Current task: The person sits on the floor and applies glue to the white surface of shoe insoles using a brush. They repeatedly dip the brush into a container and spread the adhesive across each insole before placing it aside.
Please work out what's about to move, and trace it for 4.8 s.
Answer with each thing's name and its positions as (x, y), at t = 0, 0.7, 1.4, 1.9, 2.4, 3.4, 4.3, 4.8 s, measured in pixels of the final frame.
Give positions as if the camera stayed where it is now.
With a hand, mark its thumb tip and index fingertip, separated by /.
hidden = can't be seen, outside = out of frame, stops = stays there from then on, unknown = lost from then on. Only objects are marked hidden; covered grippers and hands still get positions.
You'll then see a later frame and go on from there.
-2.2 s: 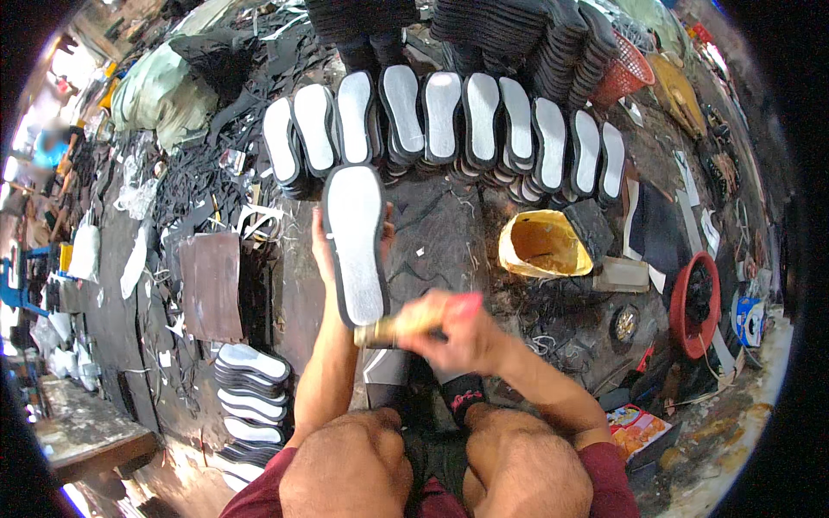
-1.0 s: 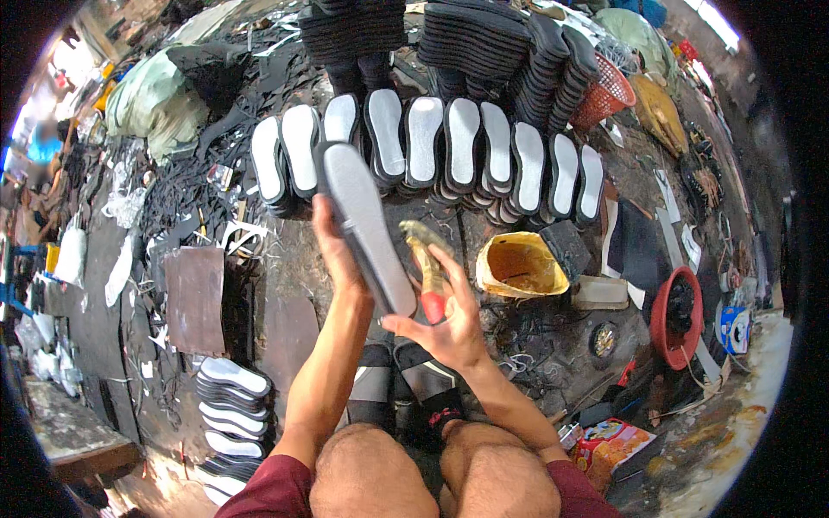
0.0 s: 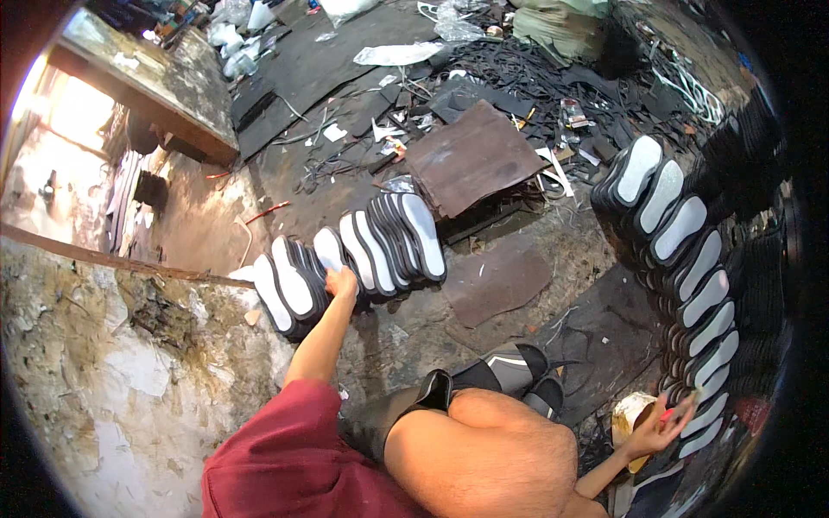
wooden glue brush with red tip: (681, 407) (641, 405) (666, 480) (661, 463) (655, 488) (696, 372) (719, 333) (619, 435)
white insole with black rim: (332, 255) (330, 248) (530, 285) (612, 322) (681, 350) (664, 374) (667, 365) (645, 317)
left hand: (344, 265)/(333, 268) (327, 250)/(310, 262) (500, 295)/(494, 240) (580, 307)/(590, 288) (664, 270)/(672, 307) (658, 308)/(659, 345) (646, 293)/(652, 315) (626, 250)/(638, 272)
right hand: (664, 401)/(688, 404) (625, 403)/(656, 401) (664, 471)/(663, 475) (660, 457)/(661, 456) (655, 479)/(657, 480) (683, 369)/(691, 363) (706, 329)/(714, 332) (602, 429)/(621, 424)

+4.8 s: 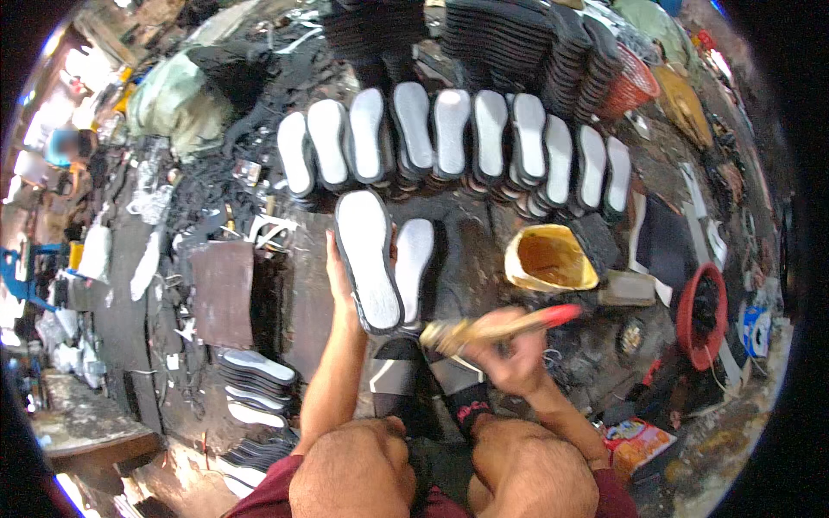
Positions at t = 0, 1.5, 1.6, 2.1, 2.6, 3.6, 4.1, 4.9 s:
wooden glue brush with red tip: (495, 329) (615, 326) (671, 292) (570, 232) (497, 216) (451, 346) (479, 180) (641, 355)
white insole with black rim: (368, 260) (572, 160) stops
white insole with black rim: (413, 265) (412, 253) (418, 253) (434, 267) (442, 274) (390, 263) (396, 269) (582, 170)
left hand: (326, 232)/(367, 218) (366, 218)/(421, 207) (376, 214)/(433, 212) (385, 223)/(443, 217) (411, 221)/(461, 229) (352, 225)/(407, 215) (352, 236)/(403, 219) (549, 113)/(567, 138)
right hand: (472, 347)/(481, 325) (606, 325)/(612, 323) (664, 294)/(666, 289) (547, 247)/(561, 215) (480, 229)/(485, 219) (429, 358)/(430, 347) (458, 196)/(468, 175) (627, 355)/(644, 345)

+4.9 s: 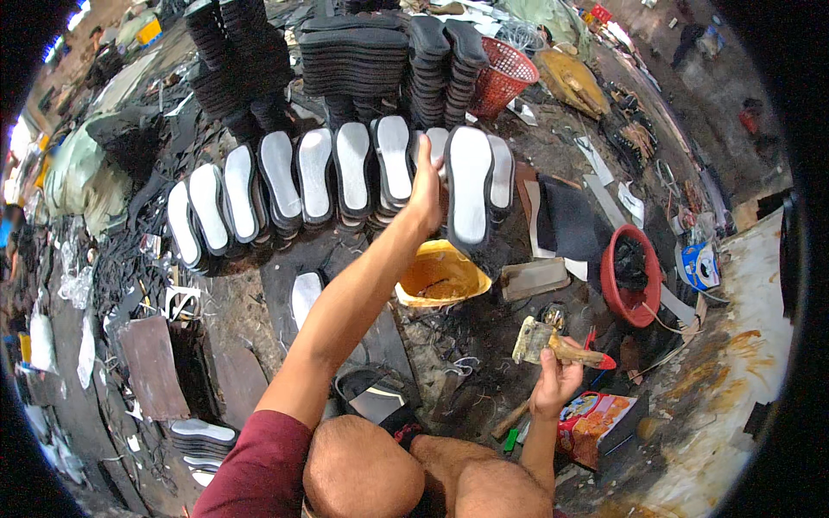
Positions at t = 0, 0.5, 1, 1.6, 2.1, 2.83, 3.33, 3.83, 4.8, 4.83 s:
wooden glue brush with red tip: (561, 348) (473, 273) (506, 321) (352, 314) (327, 393) (309, 247) (368, 274) (376, 291) (420, 289) (450, 271)
white insole with black rim: (468, 185) (484, 178) stops
white insole with black rim: (307, 300) (334, 315) (302, 296) (312, 308) (292, 318) (303, 320) (275, 312) (300, 303) (370, 221) (401, 211)
left hand: (418, 141)/(445, 159) (332, 330)/(301, 304) (287, 294)/(313, 261) (292, 265)/(350, 259) (266, 281)/(305, 273) (263, 291)/(300, 273) (261, 295)/(284, 269) (256, 297)/(296, 279) (290, 258)/(329, 236) (299, 263)/(330, 237)
right hand: (545, 352)/(563, 338) (468, 280)/(476, 271) (496, 329)/(502, 321) (339, 346)/(339, 314) (331, 394)/(314, 389) (303, 265)/(313, 246) (357, 282)/(366, 270) (355, 304)/(358, 291) (382, 326)/(431, 268) (414, 300)/(465, 252)

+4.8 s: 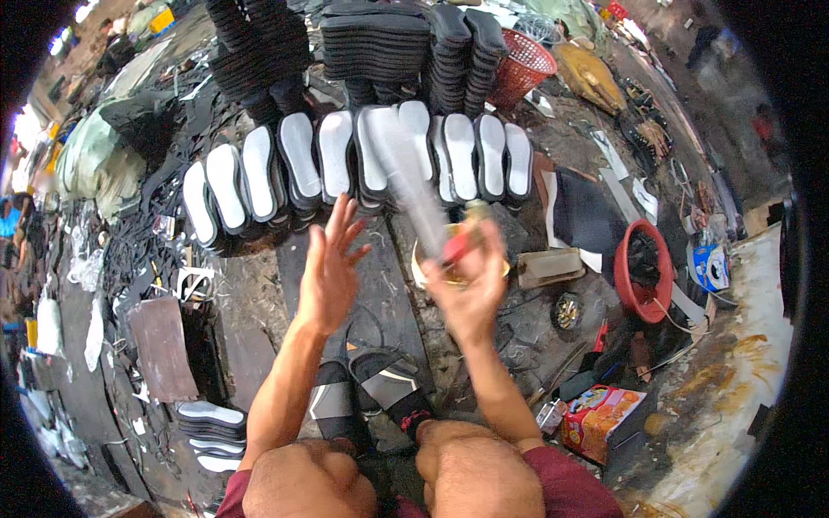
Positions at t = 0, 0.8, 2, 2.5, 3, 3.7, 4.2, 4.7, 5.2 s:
wooden glue brush with red tip: (460, 242) (573, 190) (470, 237) (551, 279) (359, 270) (306, 276) (322, 389) (307, 322) (317, 255)
white insole with black rim: (408, 181) (416, 137) stops
white insole with black rim: hidden (215, 458) (259, 320) (289, 287) (313, 286) (299, 290) (272, 292) stops
left hand: (302, 230)/(334, 206) (209, 437)/(203, 464) (240, 312)/(252, 280) (239, 262)/(290, 236) (264, 261)/(315, 244) (259, 257)/(314, 243) (231, 268)/(267, 246) (231, 268)/(275, 242) (226, 276)/(268, 248)
right hand: (422, 271)/(475, 223) (546, 194)/(569, 177) (465, 241)/(475, 236) (544, 284)/(553, 281) (346, 295)/(349, 260) (295, 303)/(296, 282) (308, 377)/(293, 367) (297, 338)/(290, 323) (299, 279)/(304, 261)

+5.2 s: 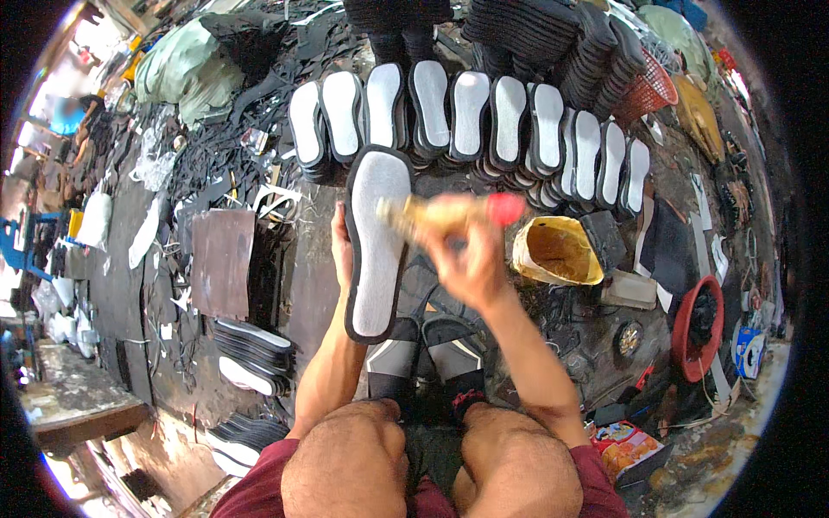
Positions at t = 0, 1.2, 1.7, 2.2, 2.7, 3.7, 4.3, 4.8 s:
wooden glue brush with red tip: (447, 214) (594, 300) (642, 244) (494, 210) (434, 250) (589, 288) (574, 287) (574, 287)
white insole with black rim: (377, 242) (404, 248) (419, 258) (413, 258) (397, 286) (390, 283) (439, 291) (444, 302)
left hand: (327, 209)/(381, 192) (425, 245)/(428, 214) (439, 246)/(433, 211) (437, 254)/(426, 228) (407, 305)/(405, 286) (409, 272)/(404, 242) (438, 283)/(434, 251) (446, 291)/(443, 257)
right hand: (420, 233)/(431, 216) (593, 299)/(599, 295) (635, 239)/(638, 229) (473, 212)/(481, 209) (428, 261)/(436, 248) (586, 276)/(585, 281) (519, 286)/(521, 279) (461, 273)/(469, 270)

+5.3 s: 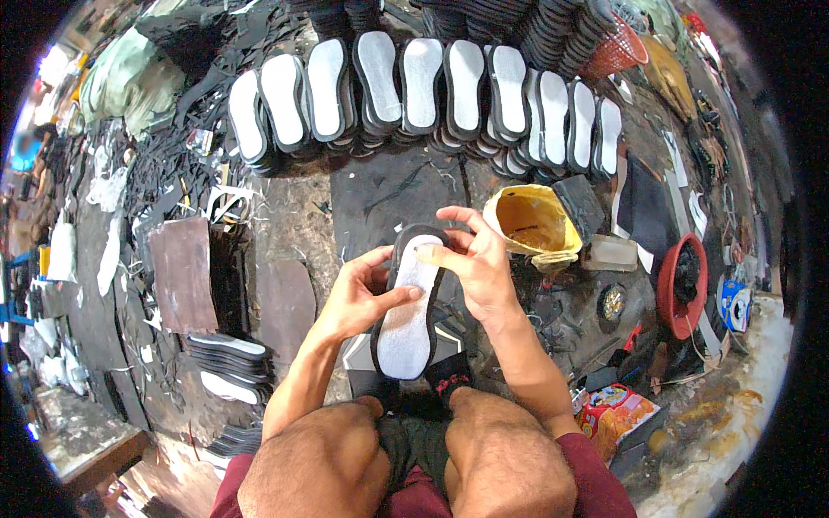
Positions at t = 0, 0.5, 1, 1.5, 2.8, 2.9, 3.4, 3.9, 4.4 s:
wooden glue brush with red tip: (554, 262) (554, 262) (554, 262) (554, 262) (579, 288) (616, 273) (590, 219) (599, 267) (675, 248)
white insole with black rim: (409, 303) (405, 298) (415, 186) (227, 115) (229, 121) stops
white insole with black rim: (231, 390) (231, 390) (231, 390) (231, 390) (208, 391) (205, 381) (298, 257) (326, 236) (350, 244)
left hand: (418, 293)/(413, 255) (418, 292)/(413, 246) (313, 231)/(278, 215) (235, 126)/(212, 112) (215, 383)/(209, 385) (215, 376)/(201, 375) (274, 223)/(308, 220) (272, 207)/(330, 173) (294, 206)/(364, 189)
right hand: (426, 248)/(438, 216) (440, 230)/(437, 214) (484, 186)/(493, 172) (471, 253)/(464, 249) (596, 281)/(587, 276) (616, 273)/(613, 268) (567, 223)/(572, 216) (591, 276)/(602, 268) (665, 254)/(670, 246)

